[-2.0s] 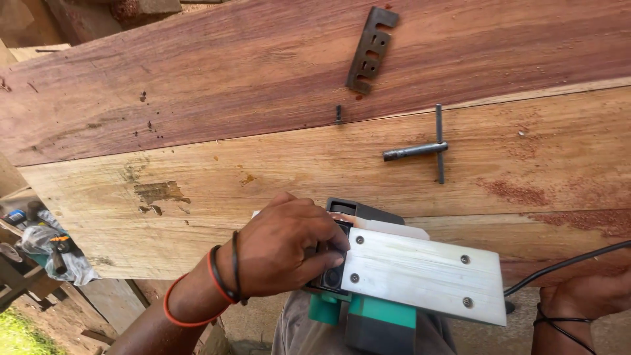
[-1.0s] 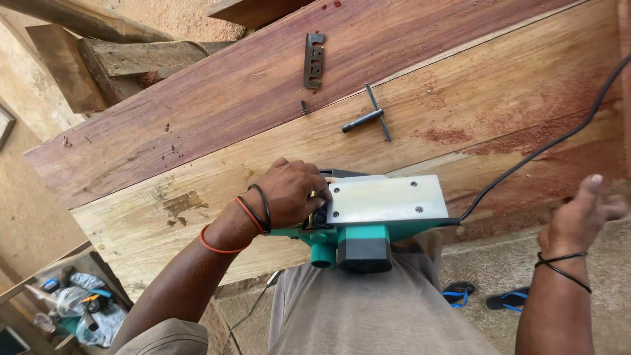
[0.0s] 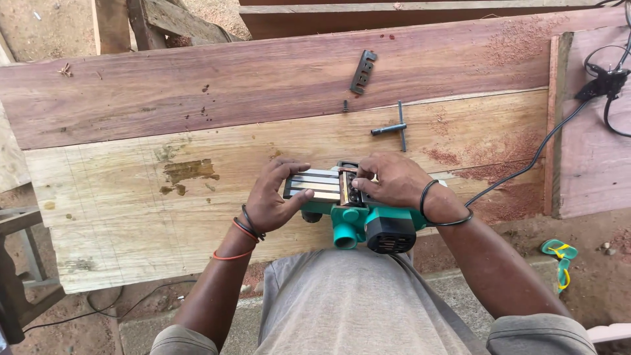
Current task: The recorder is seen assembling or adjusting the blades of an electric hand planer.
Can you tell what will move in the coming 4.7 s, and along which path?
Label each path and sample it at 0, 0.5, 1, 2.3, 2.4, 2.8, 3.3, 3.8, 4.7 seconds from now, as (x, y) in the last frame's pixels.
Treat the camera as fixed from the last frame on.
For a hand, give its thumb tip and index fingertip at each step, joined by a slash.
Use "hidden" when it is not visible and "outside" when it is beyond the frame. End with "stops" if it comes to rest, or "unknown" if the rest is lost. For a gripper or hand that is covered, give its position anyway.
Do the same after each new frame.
left hand: (310, 193)/(306, 167) (345, 228)/(356, 205) (348, 223)/(350, 203) (352, 222)/(354, 202) (352, 221)/(356, 201) (351, 222)/(355, 203) (348, 226)/(349, 206) (350, 226)/(350, 206) (353, 219)/(356, 199)

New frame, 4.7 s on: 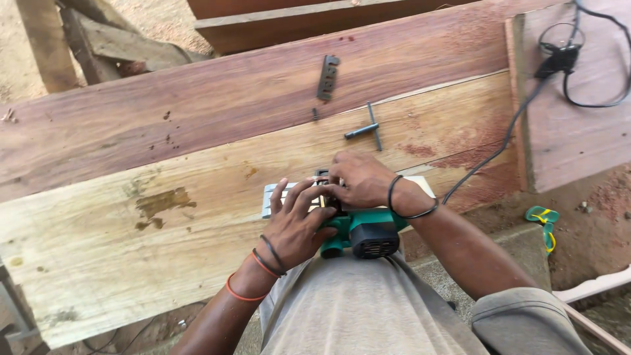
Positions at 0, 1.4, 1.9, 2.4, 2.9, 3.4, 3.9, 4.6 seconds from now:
left hand: (332, 233)/(332, 213) (331, 236)/(330, 216) (330, 234)/(330, 216) (330, 234)/(330, 216) (336, 231)/(332, 208) (336, 166)/(309, 168) (337, 176)/(307, 181) (342, 202)/(330, 196)
right hand: (329, 193)/(333, 186) (328, 194)/(332, 188) (327, 195)/(328, 188) (328, 197)/(330, 189) (351, 180)/(358, 168) (414, 192)/(425, 175) (409, 187)/(419, 178) (410, 187)/(419, 178)

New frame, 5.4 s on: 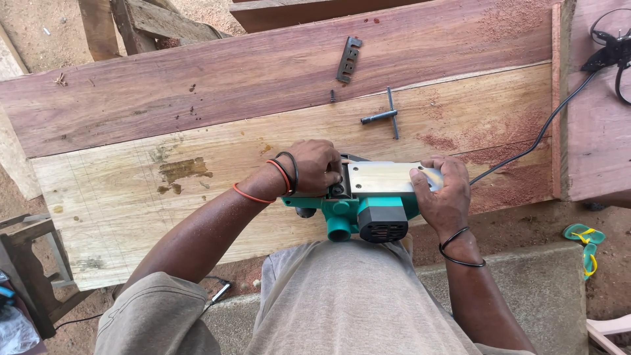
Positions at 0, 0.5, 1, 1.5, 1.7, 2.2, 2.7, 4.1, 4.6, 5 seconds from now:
left hand: (332, 177)/(335, 178) (333, 179)/(335, 180) (328, 160)/(330, 156) (342, 177)/(330, 175) (334, 176)/(337, 174) (340, 176)/(327, 176) (333, 168)/(328, 164) (337, 179)/(335, 177) stops
right hand: (414, 173)/(426, 167) (413, 172)/(425, 165) (352, 210)/(365, 161) (418, 201)/(433, 161) (412, 205)/(437, 169) (407, 201)/(431, 166) (353, 237)/(358, 187) (342, 234)/(344, 193) stops

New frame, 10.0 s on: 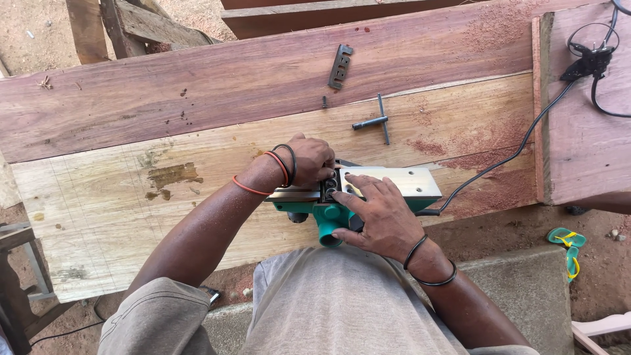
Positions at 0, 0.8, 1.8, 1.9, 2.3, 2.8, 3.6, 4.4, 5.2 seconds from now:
planer cutter drum with bolted blade clamp: (330, 185) (333, 187) (331, 185) (332, 185) (330, 187) (332, 189) (340, 202) (337, 197) (337, 194)
left hand: (331, 176)/(328, 172) (334, 197)/(330, 190) (331, 155)/(312, 160) (339, 152)/(310, 162) (335, 161)/(311, 171) (335, 161)/(317, 171) (339, 168)/(313, 179) (334, 161)/(311, 177) (339, 169)/(315, 177)
right hand: (334, 238)/(337, 195) (335, 228)/(351, 174) (354, 226)/(371, 175) (353, 226)/(370, 177) (353, 226)/(368, 180) (353, 227)/(367, 180) (361, 220)/(371, 175) (387, 215)/(383, 200) (346, 114)/(369, 71)

